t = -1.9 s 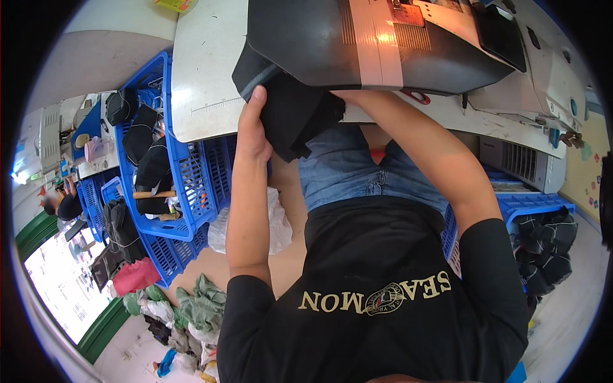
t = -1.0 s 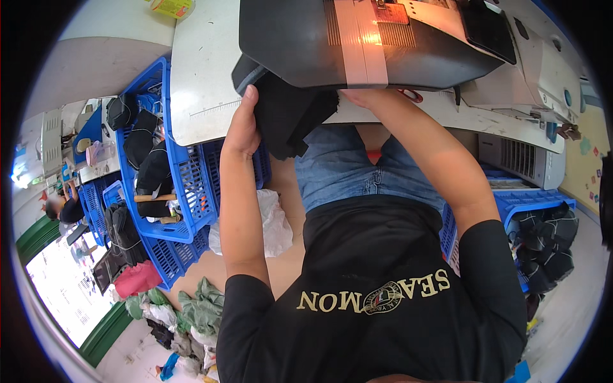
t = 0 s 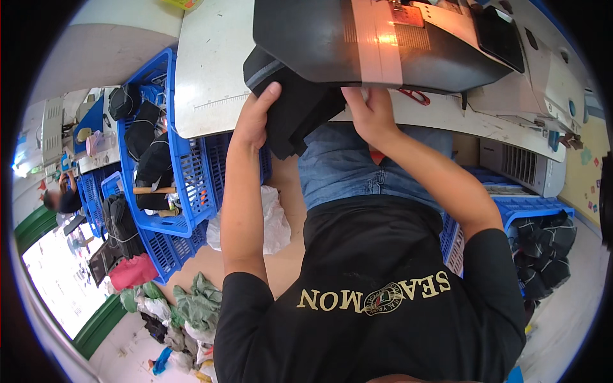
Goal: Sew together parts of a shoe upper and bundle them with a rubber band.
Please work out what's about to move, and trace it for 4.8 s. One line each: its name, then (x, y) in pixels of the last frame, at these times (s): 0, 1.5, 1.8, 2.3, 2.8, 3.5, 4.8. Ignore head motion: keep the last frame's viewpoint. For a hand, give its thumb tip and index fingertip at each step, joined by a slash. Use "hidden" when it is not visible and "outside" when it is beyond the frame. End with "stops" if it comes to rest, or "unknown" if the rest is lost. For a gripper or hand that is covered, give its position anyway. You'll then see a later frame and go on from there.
left hand: (274, 81)/(281, 75) (291, 94)/(297, 86) (300, 96)/(298, 87) (253, 65)/(271, 54) (266, 52)/(258, 46) (276, 55)/(276, 50) (294, 124)/(306, 122)
right hand: (334, 89)/(332, 78) (314, 137)/(320, 141) (343, 118)/(348, 120) (332, 53)/(327, 49) (319, 57)/(319, 51) (308, 68)/(309, 55) (280, 71)/(268, 61)

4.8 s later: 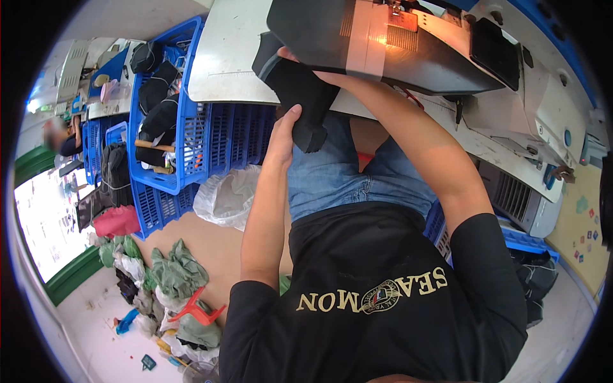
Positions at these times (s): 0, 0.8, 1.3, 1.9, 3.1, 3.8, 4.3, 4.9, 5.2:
stack of black shoe upper pieces: (299, 88) (318, 84) (318, 82) (327, 89) (331, 89) (318, 94) stops
left hand: (298, 103)/(311, 105) (320, 108)/(338, 104) (316, 111)/(319, 100) (325, 120)/(330, 107) (325, 119)/(339, 111) (320, 126)/(322, 110) (314, 125)/(317, 103) stops
right hand: (297, 51)/(289, 41) (343, 142)/(356, 122) (345, 123)/(339, 122) (343, 133)/(336, 134) (330, 143)/(352, 137) (366, 111)/(372, 101) (361, 102)/(360, 75) (360, 105)/(365, 86) (355, 104)/(361, 72)

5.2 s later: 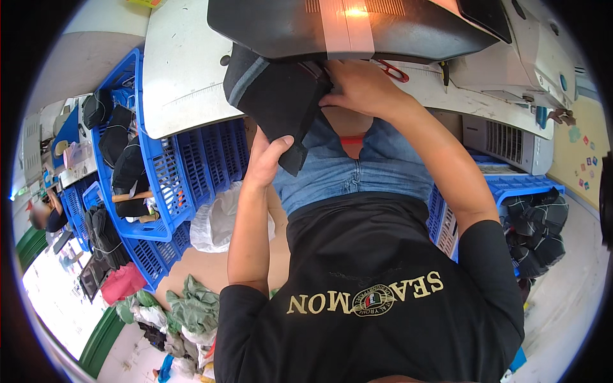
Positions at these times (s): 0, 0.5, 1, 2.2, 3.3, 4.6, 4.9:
stack of black shoe upper pieces: (280, 98) (268, 80) (273, 83) stops
left hand: (286, 137)/(282, 106) (279, 111)/(269, 97) (266, 125)/(284, 113) (268, 126)/(293, 108) (304, 121)/(297, 106) (300, 108)/(286, 103) (307, 109)/(292, 104)
right hand: (325, 94)/(321, 58) (306, 122)/(317, 103) (298, 129)/(303, 118) (300, 145)/(306, 119) (294, 95)/(313, 89) unknown

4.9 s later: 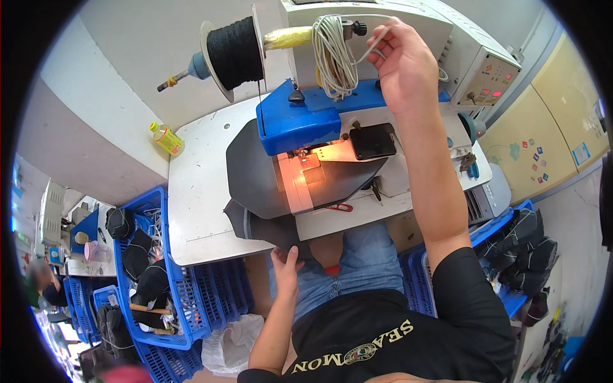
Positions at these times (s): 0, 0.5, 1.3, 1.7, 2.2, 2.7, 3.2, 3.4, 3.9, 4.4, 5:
stack of black shoe upper pieces: (268, 230) (268, 229) (269, 230) (269, 230) (268, 228) (265, 246) (267, 241) (266, 243) (265, 252) (266, 250) (255, 276)
white rubber band: (374, 45) (372, 150) (319, 270) (306, 257) (289, 240) (283, 265) (284, 273) (283, 262) (278, 273) (284, 274) (312, 294)
left hand: (292, 246)/(282, 244) (291, 248)/(281, 244) (311, 280)/(306, 289) (292, 257)/(310, 262) (271, 249)/(287, 244) (285, 277)/(282, 262) (282, 269)/(280, 252) (288, 273)/(283, 256) (271, 281)/(273, 263) (278, 275)/(275, 260) (268, 305)/(260, 280)
right hand: (393, 22)/(384, 24) (382, 140)/(380, 146) (331, 268)/(337, 260) (309, 253)/(320, 242) (291, 238)/(302, 232) (297, 255)/(307, 252) (288, 280)/(297, 278) (288, 256)/(294, 261) (281, 254)/(291, 258) (286, 264)/(298, 266) (318, 303)/(315, 318)

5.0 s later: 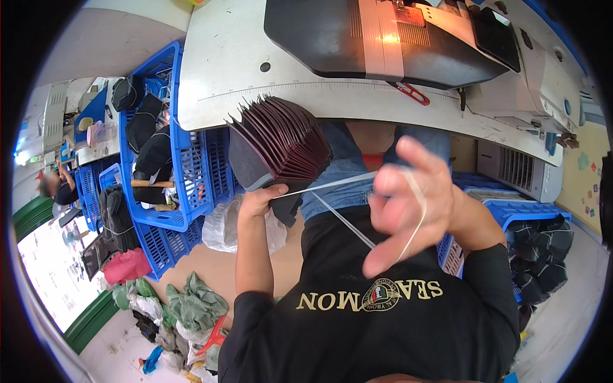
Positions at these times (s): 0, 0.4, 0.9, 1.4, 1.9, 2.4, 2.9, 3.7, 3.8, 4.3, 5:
stack of black shoe upper pieces: (278, 151) (264, 148) (299, 141) (301, 136) (317, 148) (324, 169) (334, 164) (293, 138) (293, 138) (301, 136) (305, 140)
white rubber band: (350, 196) (345, 172) (306, 141) (325, 129) (306, 146) (309, 152) (304, 182) (293, 147) (294, 145) (323, 116) (319, 144)
left hand: (286, 190)/(283, 157) (276, 184)/(248, 156) (285, 187)/(271, 144) (292, 179)/(260, 137) (296, 187)/(287, 142) (299, 193)/(315, 149) (298, 191)/(305, 148) (289, 174)/(286, 136) (288, 173)/(285, 136) (328, 167)/(307, 141) (326, 177)/(308, 145)
right hand: (363, 221)/(366, 263) (334, 209)/(347, 108) (305, 119)/(325, 81) (333, 108)/(357, 85) (300, 112)/(312, 89) (301, 121)/(307, 118) (329, 89)/(336, 110) (309, 141)/(317, 97) (312, 139)/(323, 104) (331, 131)/(342, 117) (323, 116)/(324, 111)

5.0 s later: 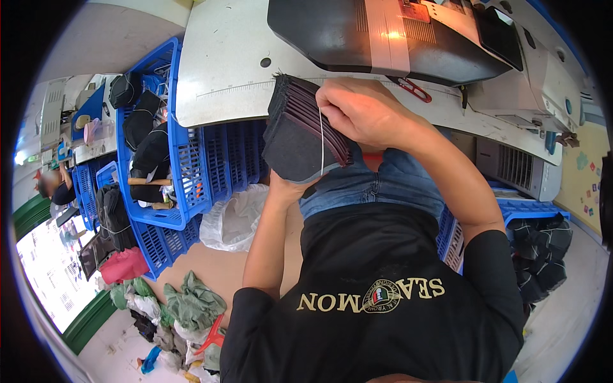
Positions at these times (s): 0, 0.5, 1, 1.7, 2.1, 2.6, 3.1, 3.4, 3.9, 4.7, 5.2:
stack of black shoe upper pieces: (306, 134) (302, 132) (286, 122) (287, 123) (281, 133) (272, 137) (252, 127) (262, 120) (284, 110) (291, 117) (279, 103)
white rubber band: (322, 139) (298, 132) (281, 135) (284, 151) (278, 165) (277, 174) (287, 167) (285, 161) (290, 148) (297, 136) (287, 128)
left hand: (327, 173)/(309, 141) (315, 159)/(301, 133) (295, 141)/(282, 119) (284, 134)/(278, 115) (259, 140)/(276, 117) (237, 145)/(264, 116) (247, 141)/(233, 118) (273, 132)/(254, 115) (296, 125)/(278, 108) (304, 151)/(301, 153) (295, 144)/(294, 145)
right hand: (326, 110)/(328, 105) (315, 95)/(316, 89) (322, 154)/(322, 147) (330, 165)/(337, 155) (335, 166)/(351, 158) (346, 164)/(360, 160) (382, 194)/(402, 186) (344, 202)/(347, 192) (322, 196)/(322, 192) (311, 123)/(312, 124) (290, 110)/(296, 69)

